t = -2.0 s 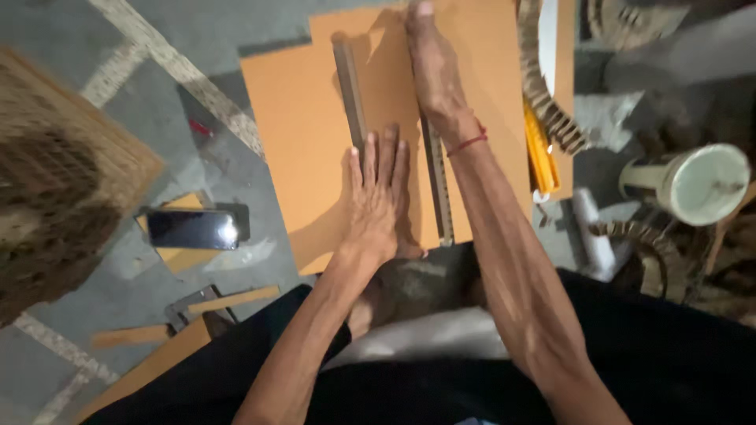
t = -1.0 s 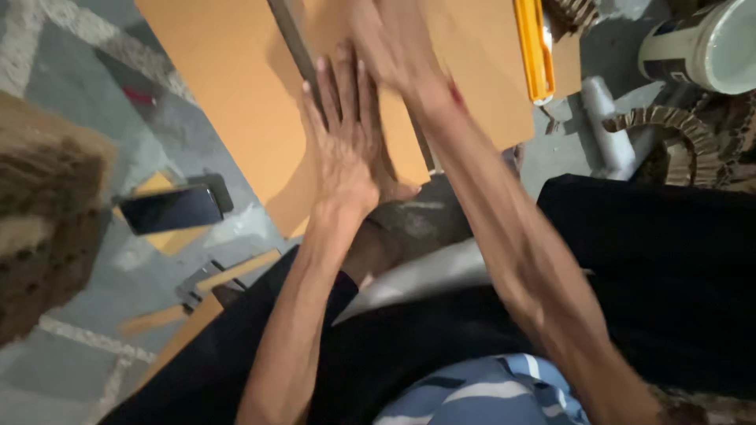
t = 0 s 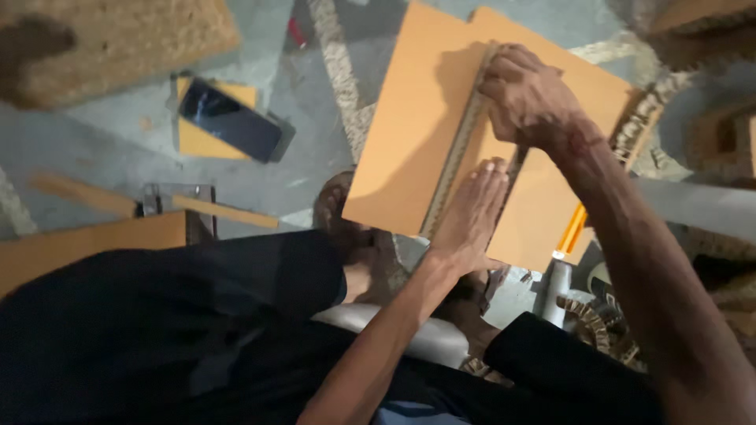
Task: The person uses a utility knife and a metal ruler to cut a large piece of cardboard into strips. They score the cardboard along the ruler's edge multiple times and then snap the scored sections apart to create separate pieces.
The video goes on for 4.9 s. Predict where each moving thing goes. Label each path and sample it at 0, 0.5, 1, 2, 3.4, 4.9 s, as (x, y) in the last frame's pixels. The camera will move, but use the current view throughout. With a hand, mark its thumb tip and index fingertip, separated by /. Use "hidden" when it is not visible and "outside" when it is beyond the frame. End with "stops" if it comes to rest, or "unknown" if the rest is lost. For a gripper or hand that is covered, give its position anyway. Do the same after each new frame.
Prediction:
grooved cardboard panel: (484, 153) (486, 135) (490, 140) (492, 129) (491, 126) (505, 143)
left hand: (504, 267)/(500, 175) (506, 248)/(502, 168) (522, 239)/(513, 163) (530, 252)/(517, 162) (520, 239)/(511, 167) (489, 160)/(466, 121)
right hand: (497, 102)/(482, 88) (484, 126)/(478, 115) (488, 173)/(478, 149) (485, 78)/(487, 84) (461, 200)/(493, 158) (527, 197)/(594, 207)

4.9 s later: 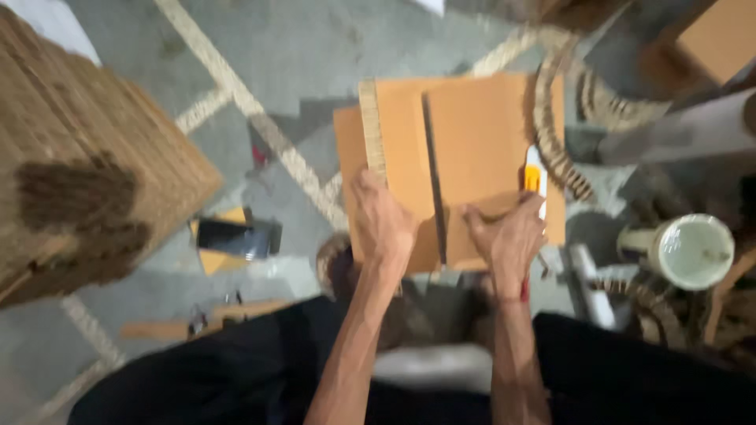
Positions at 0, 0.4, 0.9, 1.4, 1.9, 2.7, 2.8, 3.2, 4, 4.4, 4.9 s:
grooved cardboard panel: (419, 177) (417, 182) (410, 184) (415, 171) (414, 182) (408, 179) (401, 182) (290, 68) (252, 86) stops
plain cardboard sheet: (489, 151) (489, 151) (489, 151) (489, 151) (489, 151) (489, 151) (489, 151) (489, 151) (430, 158) (454, 174) (441, 178)
yellow utility knife: (533, 187) (533, 187) (533, 187) (533, 187) (533, 187) (533, 187) (533, 187) (533, 187) (533, 187) (533, 187) (523, 202)
metal ruler: (540, 183) (540, 183) (540, 183) (540, 183) (540, 183) (540, 183) (540, 183) (540, 183) (540, 183) (540, 183) (520, 157)
left hand: (408, 194)/(375, 174) (401, 199)/(378, 179) (396, 198)/(369, 173) (407, 204)/(372, 169) (404, 205)/(378, 172) (393, 205)/(359, 167) (389, 207)/(355, 174) (225, 156)/(203, 138) (359, 166)/(333, 143) (399, 195)/(360, 158) (384, 201)/(349, 178)
right hand: (465, 210)/(524, 197) (456, 211)/(493, 179) (469, 213)/(506, 150) (439, 211)/(460, 151) (438, 214)/(465, 159) (441, 241)/(469, 187) (446, 240)/(465, 190) (415, 123)/(447, 79) (477, 182)/(485, 171) (525, 210)/(565, 200) (512, 213)/(537, 197)

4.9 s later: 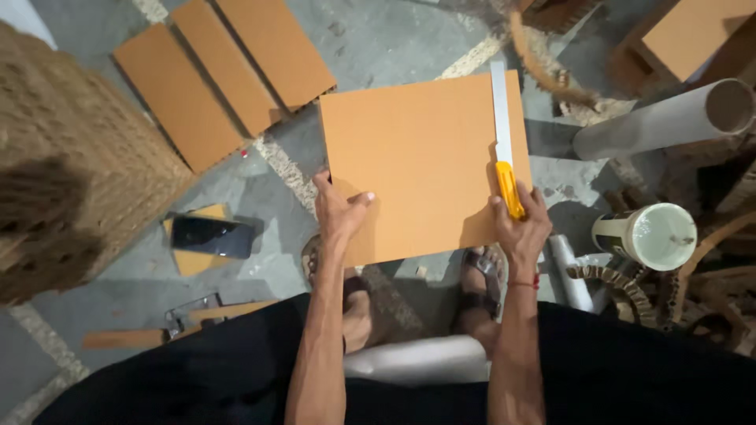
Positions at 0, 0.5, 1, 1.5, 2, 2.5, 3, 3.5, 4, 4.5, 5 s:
yellow utility knife: (508, 189) (515, 192) (387, 110) (383, 103) (390, 155) (415, 241) (422, 257) (423, 273) (477, 216) (467, 102) (464, 89)
left hand: (369, 192)/(331, 169) (370, 203)/(323, 159) (396, 266)/(379, 172) (391, 258)/(385, 179) (390, 241)/(386, 170) (387, 242)/(386, 172) (391, 238)/(393, 166) (391, 252)/(400, 174) (443, 269)/(431, 174) (438, 246)/(435, 169) (434, 255)/(440, 179)
right hand: (497, 201)/(520, 184) (509, 201)/(525, 187) (395, 130)/(397, 108) (395, 118)/(395, 107) (402, 169)/(401, 159) (421, 270)/(422, 245) (419, 289)/(427, 259) (418, 293)/(426, 264) (469, 231)/(486, 209) (465, 120)/(473, 100) (463, 107)/(465, 87)

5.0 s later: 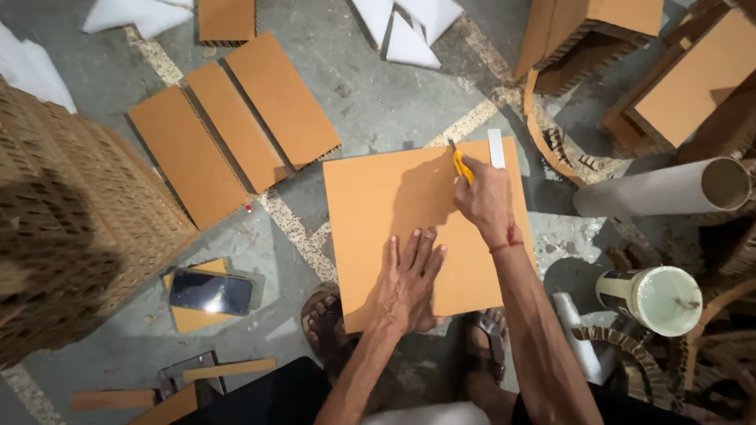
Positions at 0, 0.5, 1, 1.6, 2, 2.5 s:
yellow utility knife: (462, 166) (461, 171) (473, 240) (481, 309) (475, 315) (480, 325)
left hand: (435, 322)/(440, 245) (442, 312)/(448, 254) (439, 312)/(448, 251) (436, 299)/(444, 250) (444, 303)/(446, 250) (444, 309)/(447, 256)
right hand: (461, 175)/(463, 155) (465, 184)/(463, 165) (473, 253)/(475, 231) (481, 325)/(483, 305) (474, 334)/(481, 312) (478, 342)/(481, 322)

